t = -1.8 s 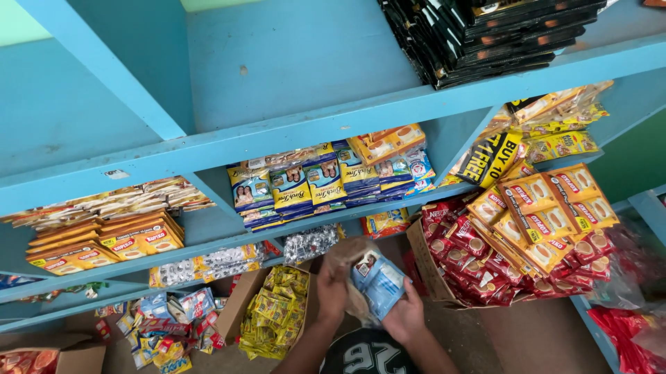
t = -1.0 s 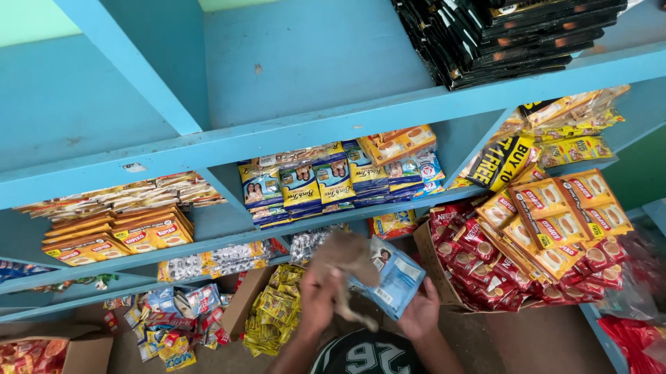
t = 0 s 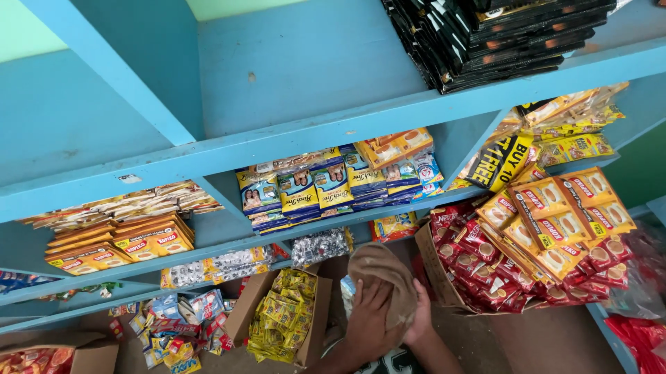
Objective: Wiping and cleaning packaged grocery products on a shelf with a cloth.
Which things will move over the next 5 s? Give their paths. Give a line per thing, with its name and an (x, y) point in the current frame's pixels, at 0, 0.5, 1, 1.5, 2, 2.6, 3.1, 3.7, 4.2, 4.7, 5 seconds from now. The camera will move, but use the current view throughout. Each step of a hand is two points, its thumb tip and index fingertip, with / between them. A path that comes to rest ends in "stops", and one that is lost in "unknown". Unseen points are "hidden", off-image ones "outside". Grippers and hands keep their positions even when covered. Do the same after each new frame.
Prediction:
brown cleaning cloth: (383, 278) (353, 282) (352, 285) (345, 279) (358, 284) (379, 284) (366, 285) (365, 283) (345, 303) (351, 287) (373, 280)
bunch of light blue sachets: (349, 291) (387, 292) (393, 287) (380, 286) (393, 279) (342, 298) (390, 296) (394, 289) (383, 291) (381, 285) (390, 264)
left hand: (407, 321)/(399, 286) (353, 282)/(357, 282) (350, 290)/(353, 280) (340, 272)/(340, 264) (375, 312)/(371, 276) (403, 315)/(400, 282) (376, 279)/(364, 257) (371, 271)/(359, 256) (348, 291)/(351, 298) (348, 274)/(350, 273) (396, 308)/(392, 274)
right hand: (413, 281)/(393, 277) (417, 285)/(391, 278) (417, 292)/(400, 279) (380, 306)/(370, 303) (416, 279)/(383, 273) (408, 286)/(386, 283) (406, 287)/(374, 285) (408, 287)/(376, 286) (419, 285)/(389, 284) (399, 287)/(377, 277) (407, 282)/(386, 280)

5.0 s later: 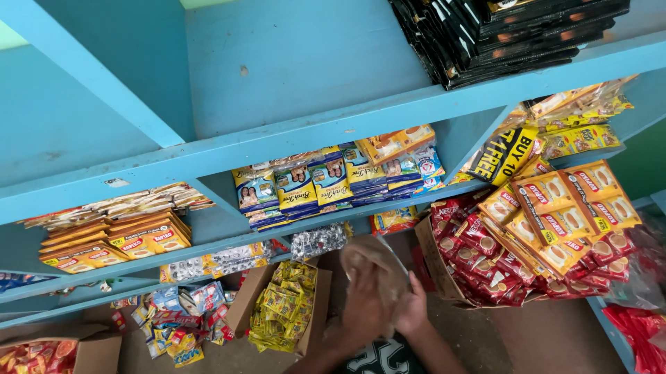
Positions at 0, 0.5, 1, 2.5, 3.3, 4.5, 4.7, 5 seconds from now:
brown cleaning cloth: (375, 272) (370, 277) (367, 283) (379, 286) (375, 284) (374, 283) (376, 281) (354, 292)
bunch of light blue sachets: (391, 256) (389, 299) (394, 292) (343, 297) (339, 300) (337, 299) (339, 292) (387, 284)
left hand: (398, 300)/(394, 266) (389, 266)/(379, 264) (376, 307)/(372, 281) (395, 310)/(399, 281) (386, 286)/(373, 262) (389, 300)/(380, 274) (387, 303)/(383, 277) (352, 286)/(352, 296)
right hand: (409, 273)/(388, 271) (395, 283)/(366, 285) (407, 275)/(378, 276) (410, 279)/(383, 278) (413, 280)/(382, 279) (405, 273)/(376, 276) (413, 273)/(383, 275) (427, 276)/(393, 274)

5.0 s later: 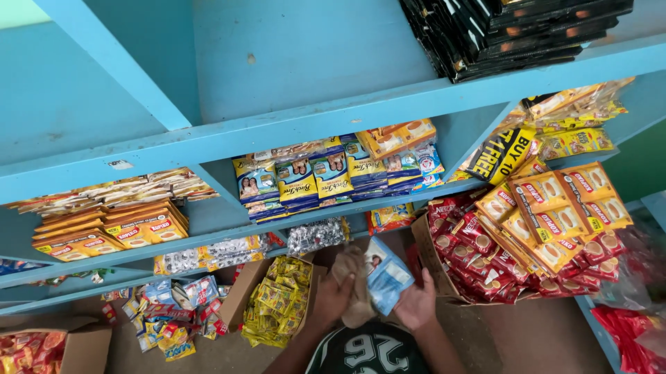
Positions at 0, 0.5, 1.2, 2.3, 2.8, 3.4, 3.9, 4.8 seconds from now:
brown cleaning cloth: (353, 283) (345, 289) (345, 277) (365, 274) (359, 282) (355, 282) (377, 277) (356, 278)
bunch of light blue sachets: (386, 276) (379, 274) (378, 288) (392, 278) (385, 275) (383, 276) (346, 279) (386, 275)
left hand: (351, 277)/(351, 287) (338, 270)/(344, 280) (333, 255)/(341, 257) (382, 289)/(378, 269) (362, 275)/(360, 269) (349, 266)/(352, 277) (394, 301)/(391, 269) (360, 274)/(357, 267)
right hand: (426, 270)/(392, 266) (399, 279)/(378, 270) (398, 287)/(372, 276) (404, 274)/(381, 275) (406, 275)/(379, 273) (396, 282)/(377, 277) (404, 276)/(383, 269) (406, 274)/(383, 266)

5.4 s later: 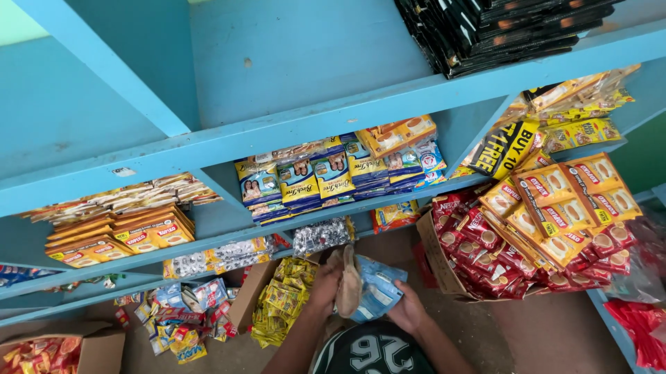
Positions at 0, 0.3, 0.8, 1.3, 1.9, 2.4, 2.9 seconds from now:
brown cleaning cloth: (349, 283) (348, 277) (340, 266) (371, 272) (347, 267) (372, 262) (365, 262)
bunch of light blue sachets: (378, 288) (373, 291) (380, 280) (339, 283) (379, 281) (337, 288) (387, 291)
left hand: (342, 266)/(350, 267) (340, 261)/(348, 259) (334, 258)/(339, 262) (388, 290)/(386, 268) (356, 271)/(332, 255) (387, 275)/(387, 261) (371, 268)/(369, 258)
right hand: (395, 282)/(378, 275) (382, 300)/(374, 285) (412, 276)/(388, 273) (403, 278)/(380, 277) (401, 273)/(375, 274) (393, 276)/(369, 276) (404, 275)/(377, 272)

